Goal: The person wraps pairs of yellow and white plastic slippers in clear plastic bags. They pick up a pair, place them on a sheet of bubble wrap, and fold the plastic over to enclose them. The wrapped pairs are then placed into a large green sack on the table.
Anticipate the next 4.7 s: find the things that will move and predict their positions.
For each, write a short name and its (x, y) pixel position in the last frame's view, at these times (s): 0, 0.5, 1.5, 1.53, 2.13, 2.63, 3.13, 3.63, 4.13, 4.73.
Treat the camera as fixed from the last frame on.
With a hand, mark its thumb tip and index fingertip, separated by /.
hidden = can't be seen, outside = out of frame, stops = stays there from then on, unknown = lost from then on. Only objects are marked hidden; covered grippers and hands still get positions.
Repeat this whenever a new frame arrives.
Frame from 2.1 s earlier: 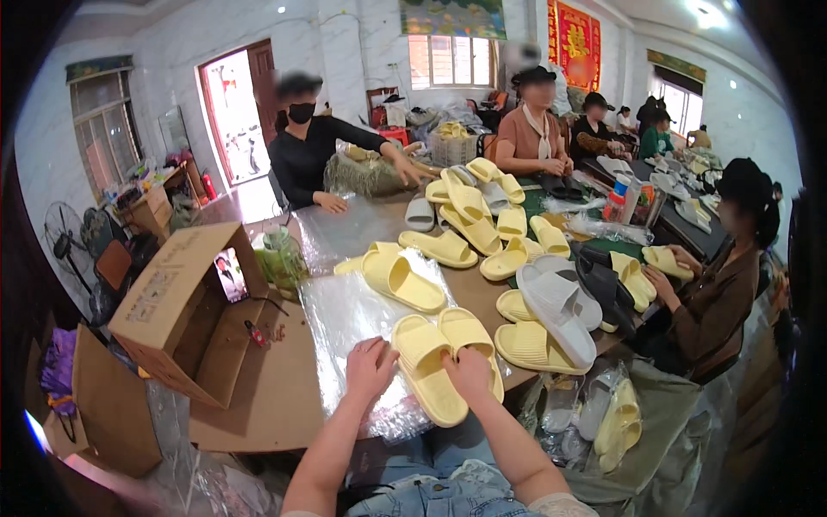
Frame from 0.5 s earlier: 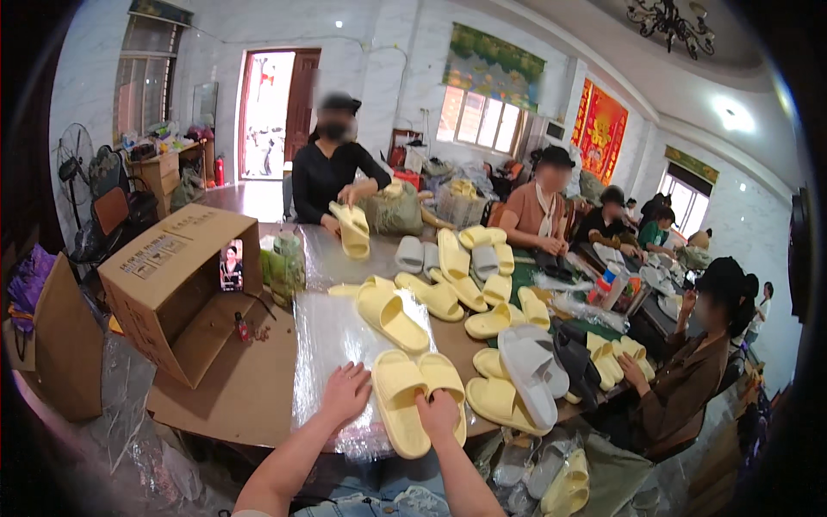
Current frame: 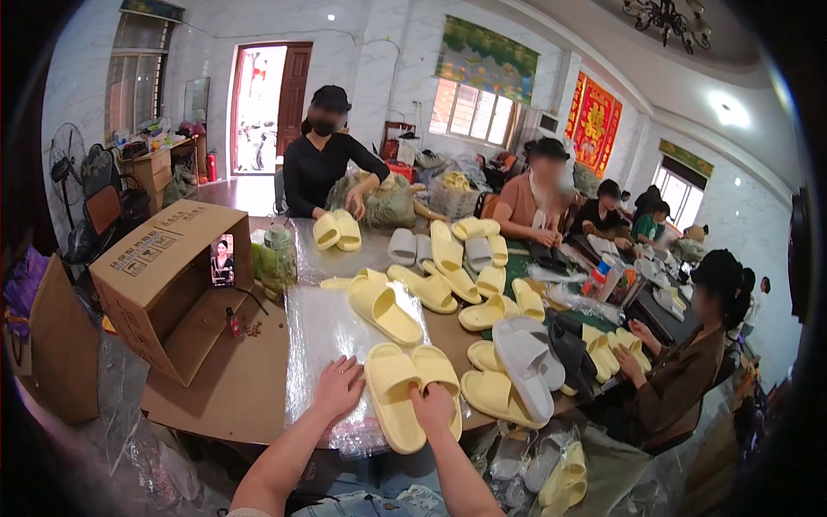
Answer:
pair of yellow slippers: (412, 390) (411, 393) (458, 432) (457, 433) (417, 447) (386, 431) (377, 383) (398, 363) stops
clear plastic bag: (346, 352) (346, 352) (368, 364) (368, 364) (373, 363) (377, 364) (393, 369) (402, 369) (408, 373) (403, 380)
left hand: (361, 382)/(359, 368) (359, 382)/(358, 367) (351, 408)/(352, 396) (352, 408)/(354, 397) (368, 391)/(367, 386) (381, 410)/(383, 404) (419, 457)/(434, 445) (393, 398)/(398, 377) (360, 372)/(362, 357) (351, 366)/(354, 358)
right hand: (409, 388)/(422, 395) (410, 388)/(422, 398) (464, 438)/(467, 423) (464, 439)/(467, 424) (418, 455)/(428, 452) (379, 430)/(390, 430) (383, 386)/(395, 397) (398, 366)/(408, 372) stops

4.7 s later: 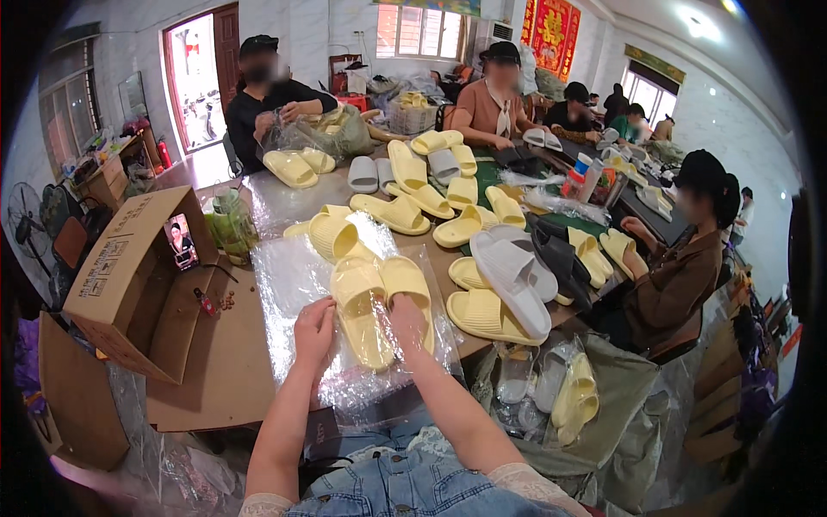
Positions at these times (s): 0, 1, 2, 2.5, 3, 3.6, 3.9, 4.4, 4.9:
pair of yellow slippers: (381, 304) (382, 306) (381, 302) (395, 318) (554, 311) (567, 376) (531, 394) (511, 363) (513, 363)
clear plastic bag: (385, 317) (384, 316) (382, 313) (395, 326) (530, 314) (557, 385) (535, 395) (511, 369) (512, 378)
left hand: (331, 312)/(332, 303) (333, 312)/(332, 301) (332, 313)/(331, 302) (319, 305)/(325, 304) (311, 302)/(318, 305) (315, 304)/(319, 306) (316, 307)/(318, 308) (321, 309)/(322, 308) (329, 312)/(328, 308)
right hand: (378, 300)/(394, 307) (378, 319)/(394, 302) (370, 303)/(394, 304) (391, 318)/(401, 320) (552, 327)/(557, 325) (554, 374)/(558, 368) (510, 390)/(512, 383) (484, 374)/(486, 365) (564, 323)/(567, 324)

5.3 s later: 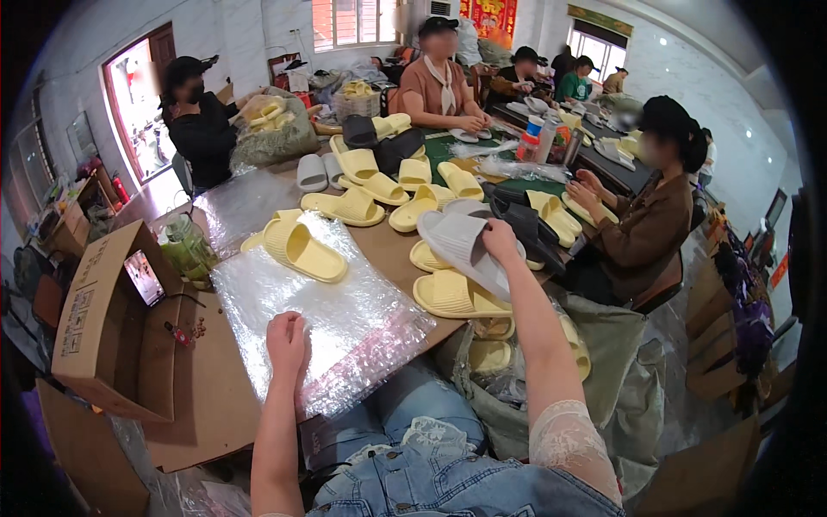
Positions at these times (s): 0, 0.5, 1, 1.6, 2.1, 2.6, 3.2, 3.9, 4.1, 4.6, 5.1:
pair of grey-white slippers: (468, 243) (390, 279) (395, 268) (340, 308) (347, 299) (346, 311) (349, 310) (428, 357) (395, 395) (373, 380) (393, 365)
clear plastic bag: (320, 313) (320, 313) (320, 313) (320, 313) (320, 313) (320, 313) (320, 313) (310, 323) (311, 323) (315, 328) (353, 300)
left hand: (296, 322)/(294, 318) (299, 322)/(297, 318) (302, 324)/(298, 319) (306, 327)/(291, 312) (284, 314)/(274, 299) (297, 311)/(284, 298) (296, 319)/(281, 303) (313, 347)/(310, 339) (312, 338)/(310, 335) (337, 349)/(337, 338) (358, 357)/(369, 337)
right hand: (477, 230)/(479, 224) (390, 257)/(388, 248) (402, 255)/(415, 238) (347, 282)/(355, 265) (350, 283)/(362, 264) (369, 291)/(360, 267) (349, 300)/(357, 293) (445, 345)/(435, 333) (412, 375)/(407, 363) (381, 373)/(391, 365) (397, 372)/(403, 361)

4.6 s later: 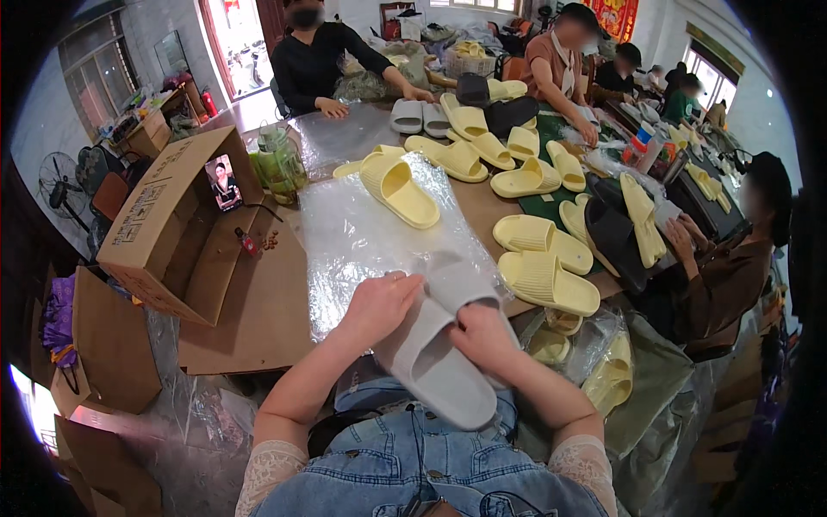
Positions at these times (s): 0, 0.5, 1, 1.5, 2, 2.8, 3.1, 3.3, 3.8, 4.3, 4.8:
pair of grey-white slippers: (439, 333) (463, 324) (461, 294) (427, 264) (415, 237) (418, 252) stops
clear plastic bag: (394, 265) (444, 248) (476, 219) (435, 251) (429, 248) (427, 263) stops
left hand: (417, 291)/(420, 280) (436, 305)/(455, 288) (436, 338)/(456, 321) (464, 350)/(483, 334) (436, 316)/(444, 289) (360, 240)/(365, 228) stops
right hand: (450, 329)/(461, 324) (465, 333)/(474, 323) (470, 322)/(481, 311) (436, 270)/(448, 273) (411, 239)/(425, 238) stops

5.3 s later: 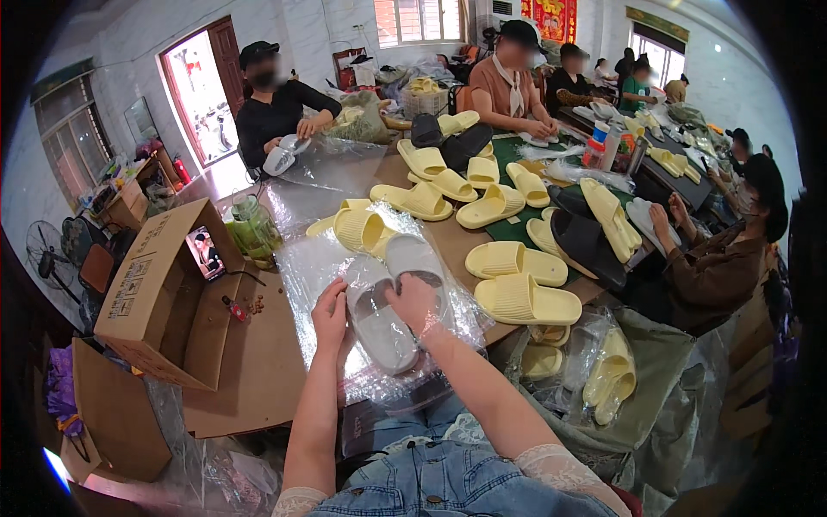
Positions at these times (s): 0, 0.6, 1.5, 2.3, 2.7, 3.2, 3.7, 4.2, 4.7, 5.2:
right hand: (387, 289)/(402, 286) (388, 290)/(402, 287) (389, 290)/(404, 287) (389, 289)/(403, 287) (388, 290)/(404, 287) (388, 331)/(402, 294) (377, 286)/(403, 283) (386, 299)/(406, 294) (389, 293)/(401, 289) (379, 334)/(386, 316)

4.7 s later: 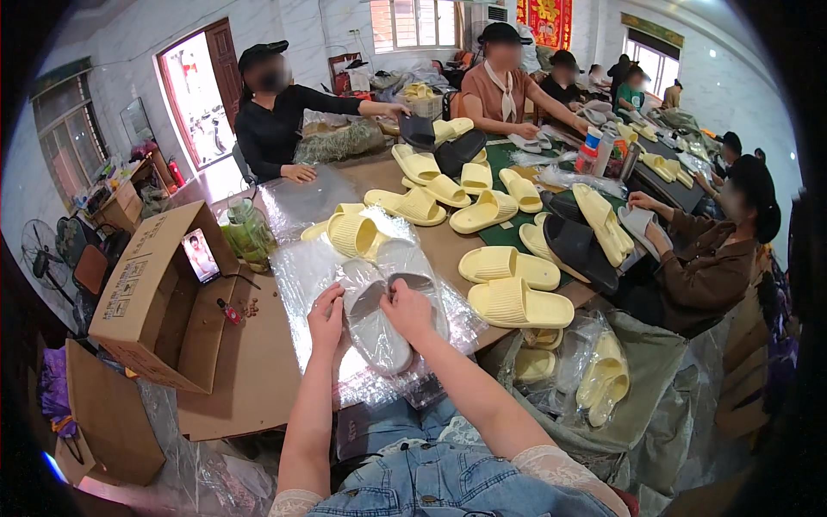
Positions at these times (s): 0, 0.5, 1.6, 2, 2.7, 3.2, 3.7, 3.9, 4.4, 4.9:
right hand: (383, 297)/(395, 293) (374, 337)/(381, 319) (336, 506)/(310, 506) outside outside outside (344, 514)/outside (343, 515)/outside stops

